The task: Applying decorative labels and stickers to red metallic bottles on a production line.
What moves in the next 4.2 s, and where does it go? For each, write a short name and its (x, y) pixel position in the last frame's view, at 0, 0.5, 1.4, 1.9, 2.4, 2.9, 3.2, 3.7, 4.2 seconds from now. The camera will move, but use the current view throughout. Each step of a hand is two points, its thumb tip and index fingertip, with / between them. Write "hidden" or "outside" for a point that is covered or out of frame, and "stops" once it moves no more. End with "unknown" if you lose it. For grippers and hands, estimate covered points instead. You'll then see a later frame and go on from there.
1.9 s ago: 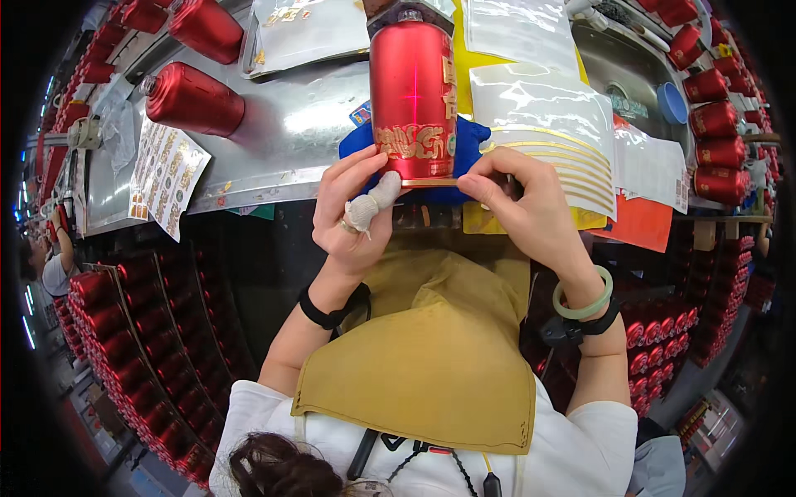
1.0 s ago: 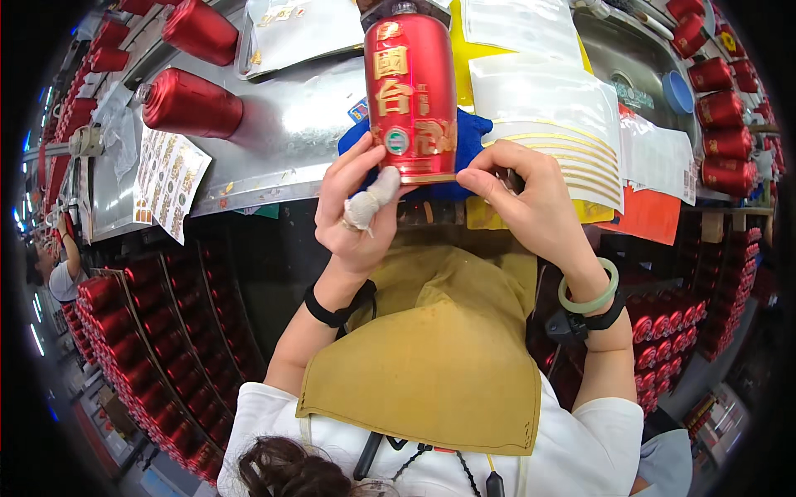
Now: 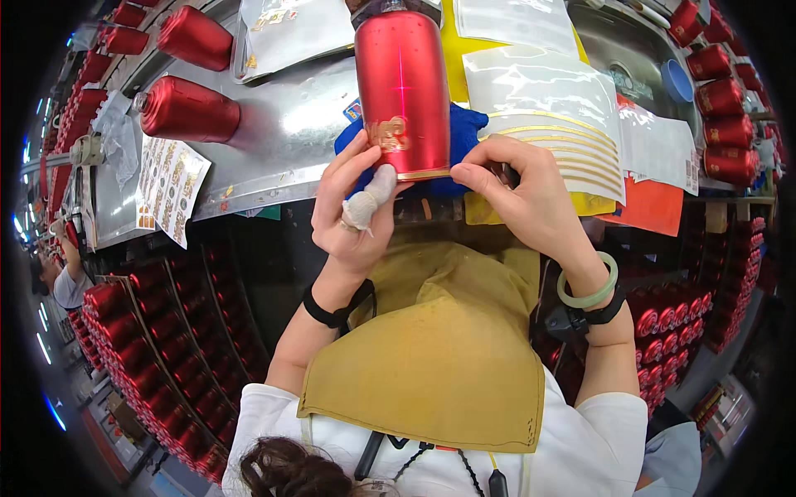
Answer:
dark flat scraper: (505, 174) (502, 172) (504, 165) (492, 189) (520, 102) (445, 44) (427, 102) (526, 81) (510, 88)
thin gold strip decal: (423, 175) (420, 175) (420, 174) (410, 176) (402, 175) (412, 176) (413, 175) (425, 174) (421, 178)
left hand: (396, 171)/(389, 155) (395, 173)/(382, 156) (397, 172)/(392, 157) (420, 176)/(435, 166) (418, 180)/(433, 160) (413, 170)/(351, 108) (411, 167)/(363, 103) (400, 173)/(413, 160) (409, 164)/(422, 118)
right hand: (459, 172)/(471, 173) (456, 170)/(469, 171) (457, 158)/(472, 167) (481, 130)/(470, 140) (526, 98)/(523, 65) (470, 46)/(451, 28) (445, 139)/(423, 134) (531, 70)/(545, 43) (518, 84)/(521, 58)

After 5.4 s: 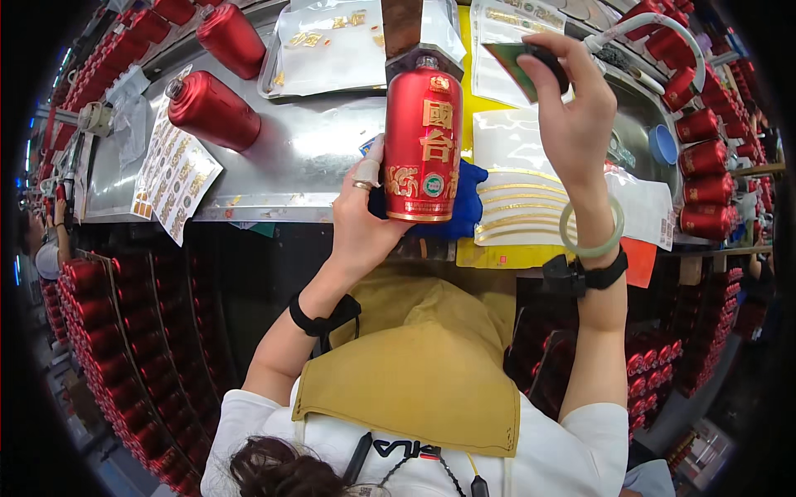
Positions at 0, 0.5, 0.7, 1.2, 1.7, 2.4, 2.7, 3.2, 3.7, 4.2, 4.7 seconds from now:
red metallic bottle: (423, 143) (422, 142) (422, 140) (420, 138) (416, 140) (409, 143) (401, 146) (421, 147) stops
dark flat scraper: (525, 67) (539, 153) (447, 188) (477, 178) (581, 196) (589, 161) (592, 144) (597, 114) (480, 110) (483, 110) (486, 113)
thin gold strip decal: (419, 219) (421, 219) (407, 217) (413, 214) (409, 216) (400, 221) (397, 225) (415, 227) stops
gold square seal decal: hidden hidden hidden hidden hidden hidden (619, 148) (553, 100) (428, 127) stops
left hand: (421, 204)/(379, 134) (410, 210)/(408, 169) (402, 210)/(381, 160) (398, 202)/(378, 153) (408, 207)/(406, 146) (404, 209)/(393, 141) (415, 218)/(370, 136) (429, 215)/(382, 131) (423, 143)/(401, 98) (419, 127)/(399, 97) (422, 132)/(399, 99)
right hand: (528, 61)/(532, 44) (543, 150)/(550, 136) (459, 218)/(447, 212) (481, 165)/(494, 150) (548, 187)/(572, 198) (646, 194)/(653, 181) (620, 147)/(624, 148) (561, 101)/(567, 99) (434, 117)/(443, 107) (426, 103)/(458, 98) (427, 108)/(459, 95)

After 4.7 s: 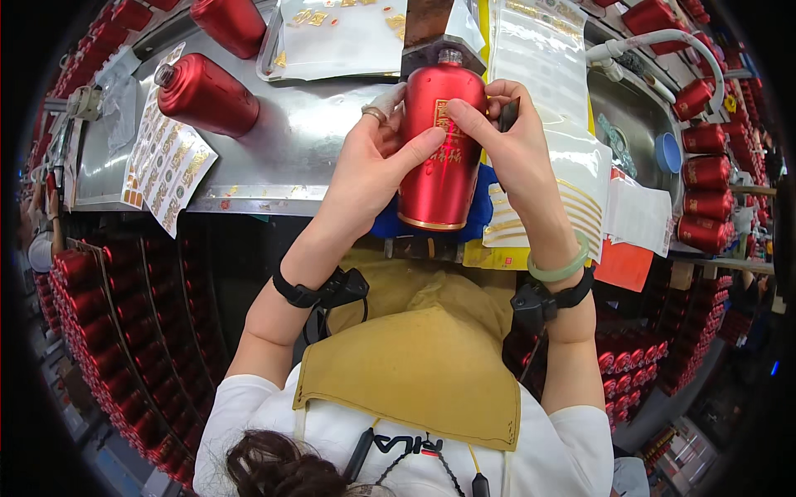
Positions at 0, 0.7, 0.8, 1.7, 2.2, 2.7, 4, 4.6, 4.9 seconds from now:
dark flat scraper: (507, 116) (462, 213) (462, 213) (525, 160) (504, 125) (505, 126) (479, 84) (458, 126) (468, 92)
left hand: (441, 133)/(414, 91) (442, 142)/(415, 90) (442, 142)/(415, 90) (394, 114)/(389, 92) (452, 161)/(411, 94) (444, 155)/(413, 98) (453, 157)/(414, 98) (368, 97)/(380, 88) (335, 98)/(361, 92)
right hand: (448, 106)/(478, 92) (464, 194)/(470, 175) (463, 193)/(469, 175) (523, 116)/(508, 108) (453, 113)/(476, 110) (460, 102)/(474, 113) (483, 96)/(478, 70) (484, 135)/(469, 113) (424, 169)/(420, 157)

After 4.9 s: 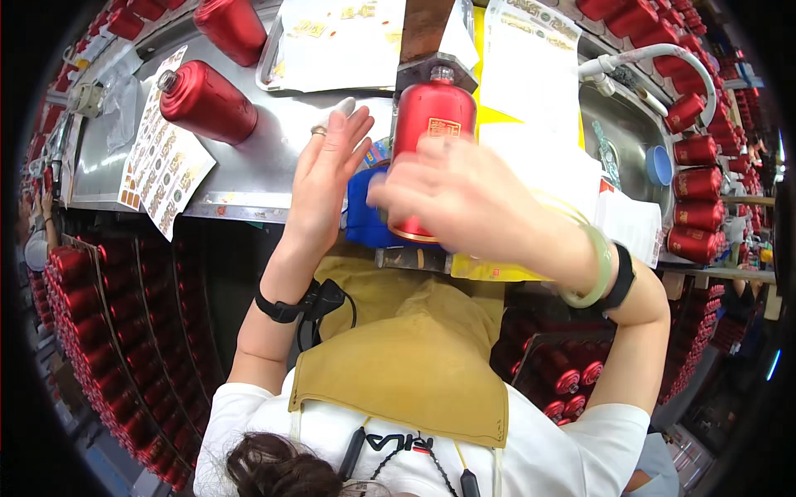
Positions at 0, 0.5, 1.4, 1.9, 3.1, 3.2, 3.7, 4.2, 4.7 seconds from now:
red metallic bottle: (434, 139) (434, 139) (594, 305) (574, 463) hidden hidden hidden hidden hidden
red metallic bottle: (208, 103) (208, 103) (208, 103) (208, 103) (208, 103) (208, 103) (338, 156) (429, 166) (435, 161)
dark flat scraper: (457, 110) (472, 60) hidden hidden (642, 246) (613, 199) (472, 184) (480, 187) (511, 130)
left hand: (330, 114)/(355, 106) (361, 117)/(393, 118) (514, 301)/(571, 172) (556, 237)/(593, 186) (298, 137)/(232, 101) (233, 119)/(146, 132) (323, 128)/(324, 101) (431, 110)/(429, 114) (460, 171)/(408, 95)
right hand: (414, 184)/(410, 173) (495, 83)/(493, 70) (617, 320)/(616, 310) (579, 483)/(575, 486) (630, 225)/(639, 216) (590, 173)/(600, 159) (427, 190)/(449, 129) (453, 167)/(468, 123) (418, 31)/(426, 30)

